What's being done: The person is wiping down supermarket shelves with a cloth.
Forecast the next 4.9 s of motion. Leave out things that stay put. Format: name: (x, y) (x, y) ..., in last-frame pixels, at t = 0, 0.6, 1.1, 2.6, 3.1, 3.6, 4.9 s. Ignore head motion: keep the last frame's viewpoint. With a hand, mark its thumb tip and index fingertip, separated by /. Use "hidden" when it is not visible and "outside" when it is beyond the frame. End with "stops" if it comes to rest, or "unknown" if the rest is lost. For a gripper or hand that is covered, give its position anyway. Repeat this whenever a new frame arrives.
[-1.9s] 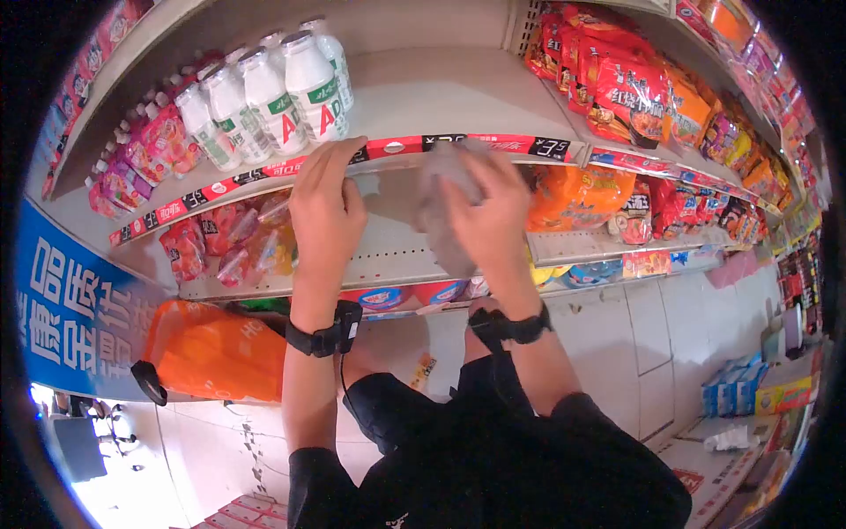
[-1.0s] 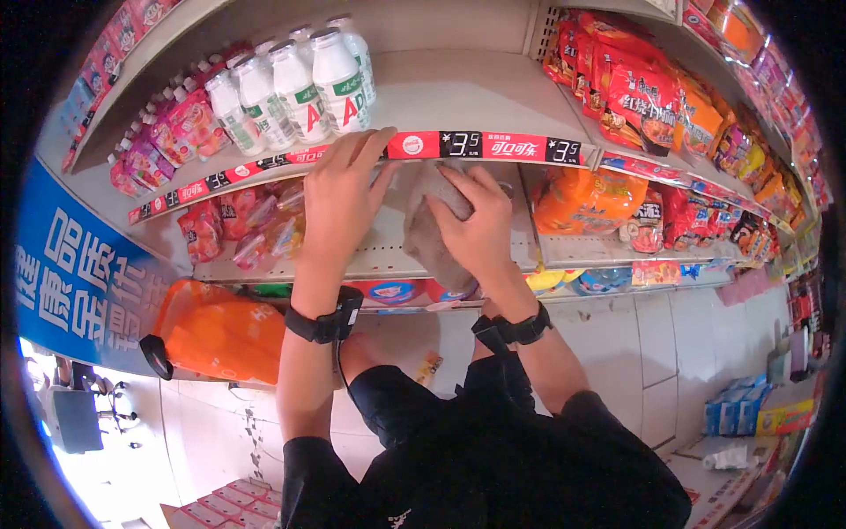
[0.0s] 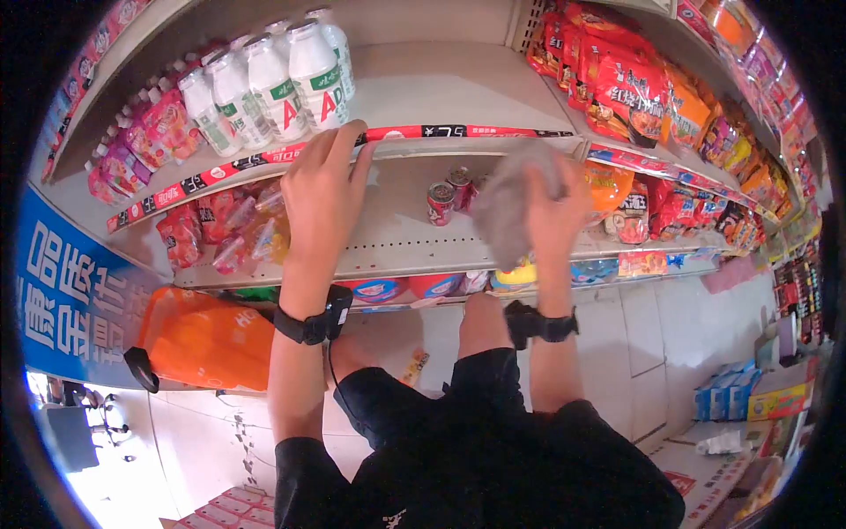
gray cleaning cloth: (513, 205) (431, 195) (548, 211) (550, 201) (488, 202) (366, 209) (344, 267)
red and black price strip: (341, 139) (354, 138) (349, 138) (357, 138) (336, 143) (288, 154) (273, 155)
left hand: (367, 143)/(358, 128) (369, 142)/(358, 128) (369, 141)/(356, 128) (364, 141)/(360, 129) (358, 143)/(353, 129) (252, 193)/(257, 170) (333, 284)/(326, 260)
right hand: (529, 165)/(545, 148) (428, 162)/(443, 144) (556, 169)/(569, 148) (556, 173)/(565, 145) (505, 167)/(522, 141) (377, 177)/(392, 146) (350, 261)/(353, 231)

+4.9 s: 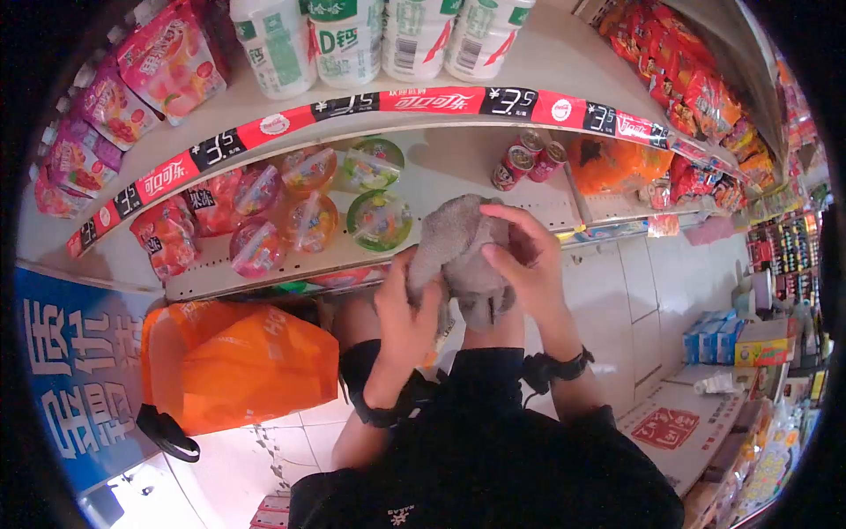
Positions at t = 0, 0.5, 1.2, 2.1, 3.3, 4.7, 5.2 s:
gray cleaning cloth: (460, 254) (464, 294) (484, 269) (575, 161) (509, 181) (486, 181) (482, 182)
left hand: (440, 275)/(419, 245) (433, 249)/(434, 257) (445, 271)/(434, 227) (249, 153)/(234, 111) (251, 152)/(245, 110) (281, 152)/(306, 99) (279, 161)/(292, 112)
right hand: (479, 247)/(477, 210) (503, 271)/(505, 238) (505, 266)/(508, 213) (582, 179)/(597, 124) (526, 187)/(536, 127) (498, 191)/(499, 127) (497, 195)/(498, 133)

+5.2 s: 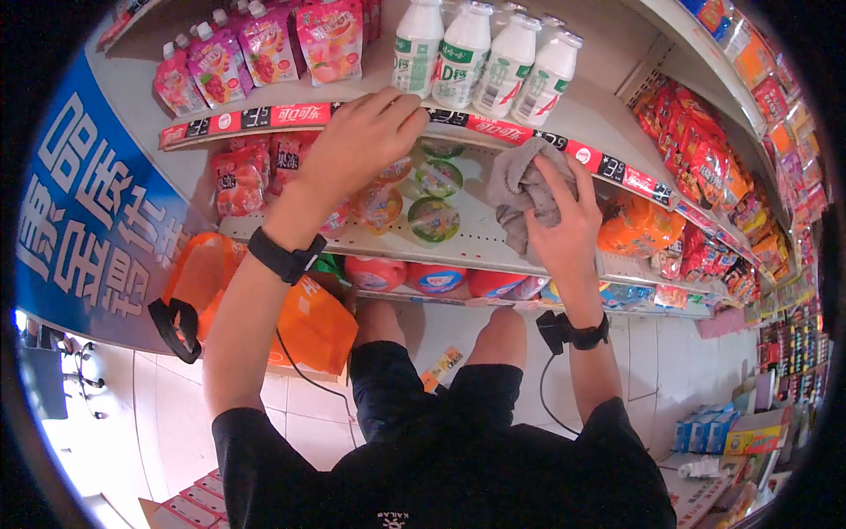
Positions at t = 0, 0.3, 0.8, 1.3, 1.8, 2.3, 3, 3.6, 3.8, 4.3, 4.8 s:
gray cleaning cloth: (521, 189) (519, 191) (521, 194) (519, 196) (522, 199) (523, 211) (515, 216) (481, 146) (427, 127) (571, 170) (299, 122)
left hand: (395, 135)/(415, 108) (393, 136)/(405, 115) (394, 135)/(404, 115) (394, 129)/(403, 114) (410, 152)/(407, 137) (398, 151)/(396, 126) (388, 134)/(397, 116) (401, 128)/(426, 132) (380, 126)/(419, 132) (365, 123)/(384, 124) (249, 151)/(273, 125)
right hand: (529, 205)/(537, 155) (534, 203)/(536, 158) (530, 209)/(536, 161) (529, 211)/(533, 163) (529, 215)/(534, 165) (533, 226)/(539, 178) (531, 226)/(534, 178) (500, 176)/(484, 121) (456, 159)/(423, 116) (580, 188)/(578, 145) (340, 128)/(293, 105)

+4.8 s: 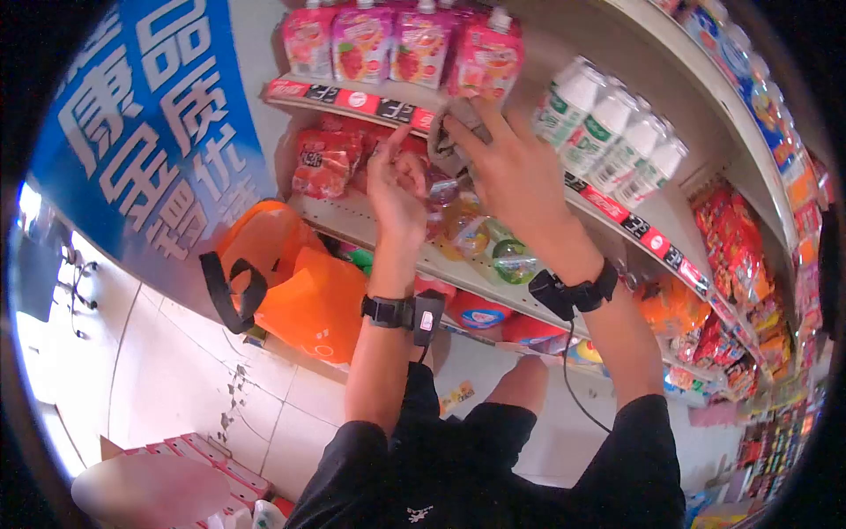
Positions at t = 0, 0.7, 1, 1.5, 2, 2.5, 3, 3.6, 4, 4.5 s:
gray cleaning cloth: (453, 136) (311, 99) (272, 92) (346, 109) (259, 89) (286, 80) (265, 84) (297, 102) (283, 90) (281, 88)
left hand: (382, 141)/(408, 124) (329, 157)/(348, 141) (354, 192)/(371, 181) (374, 205)/(387, 200) (397, 211)/(412, 209) (410, 208)/(416, 204) (423, 220)/(426, 209) (435, 220)/(437, 213) stops
right hand: (488, 158)/(456, 118) (339, 98)/(319, 86) (285, 98)/(276, 90) (358, 113)/(349, 97) (278, 101)/(276, 94) (296, 101)/(289, 91) (278, 100)/(275, 95) (305, 105)/(302, 95) (295, 108)/(289, 100) (293, 99)/(286, 90)

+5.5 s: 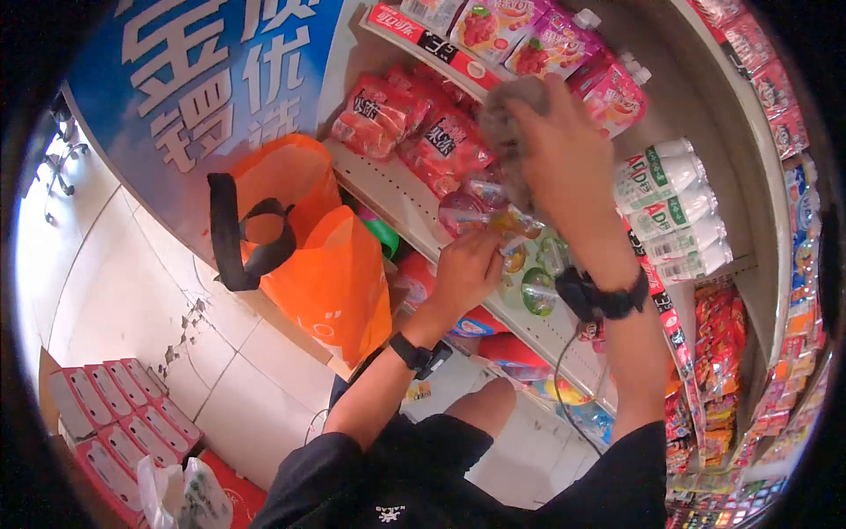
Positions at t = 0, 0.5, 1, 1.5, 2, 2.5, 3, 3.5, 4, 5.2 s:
gray cleaning cloth: (510, 130) (555, 164) (454, 41) (621, 259) (511, 367) (442, 275) (365, 200) (379, 217) (415, 254) (521, 345)
orange tote bag with black handles: (307, 251) (307, 251) (307, 251) (307, 251) (307, 251) (289, 278) (269, 282) (265, 281) (287, 275) (363, 304)
left hand: (496, 249)/(498, 238) (457, 250)/(437, 215) (464, 242)/(436, 195) (466, 236)/(440, 190) (428, 296)/(418, 259) (369, 274)/(333, 245) (349, 276)/(323, 253) (347, 281)/(323, 258) (370, 279)/(360, 258) (510, 375)/(512, 343)
right hand: (529, 138)/(511, 103) (581, 183)/(560, 139) (463, 73)/(454, 49) (635, 273)/(631, 227) (520, 381)/(511, 358) (427, 283)/(427, 259) (339, 202)/(342, 192) (367, 226)/(363, 210) (409, 270)/(405, 249) (511, 357)/(514, 338)

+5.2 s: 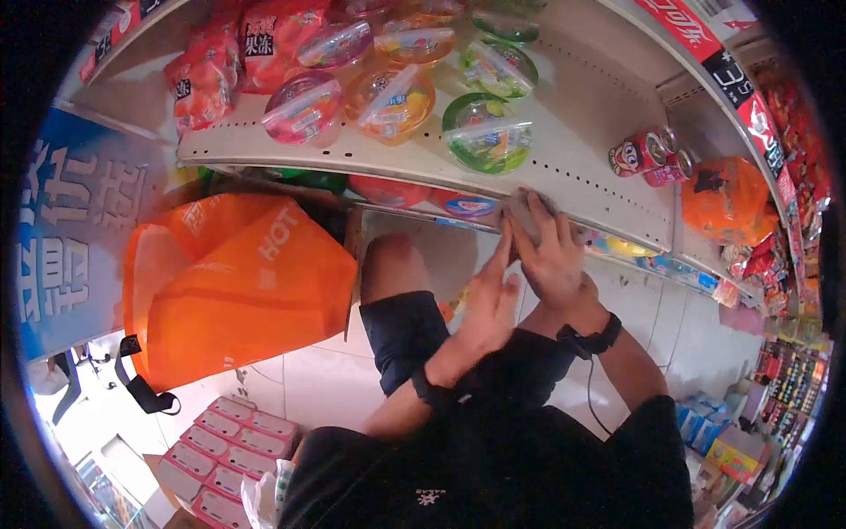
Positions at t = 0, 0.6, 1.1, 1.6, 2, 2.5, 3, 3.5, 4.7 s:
gray cleaning cloth: (526, 216) (448, 206) (627, 249) (552, 227) (662, 293) (686, 262) (702, 270) (693, 266) (674, 335)
left hand: (515, 275)/(503, 223) (433, 246)/(419, 211) (614, 292)/(618, 250) (527, 272)/(513, 225) (642, 309)/(663, 285) (673, 251)/(699, 244) (668, 262)/(696, 254) (656, 259)/(683, 241) (659, 261)/(693, 249)
right hand: (520, 239)/(508, 211) (435, 225)/(431, 199) (616, 257)/(620, 240) (536, 241)/(536, 221) (656, 301)/(670, 285) (674, 266)/(707, 258) (694, 275)/(715, 271) (683, 270)/(704, 264) (667, 342)/(684, 329)

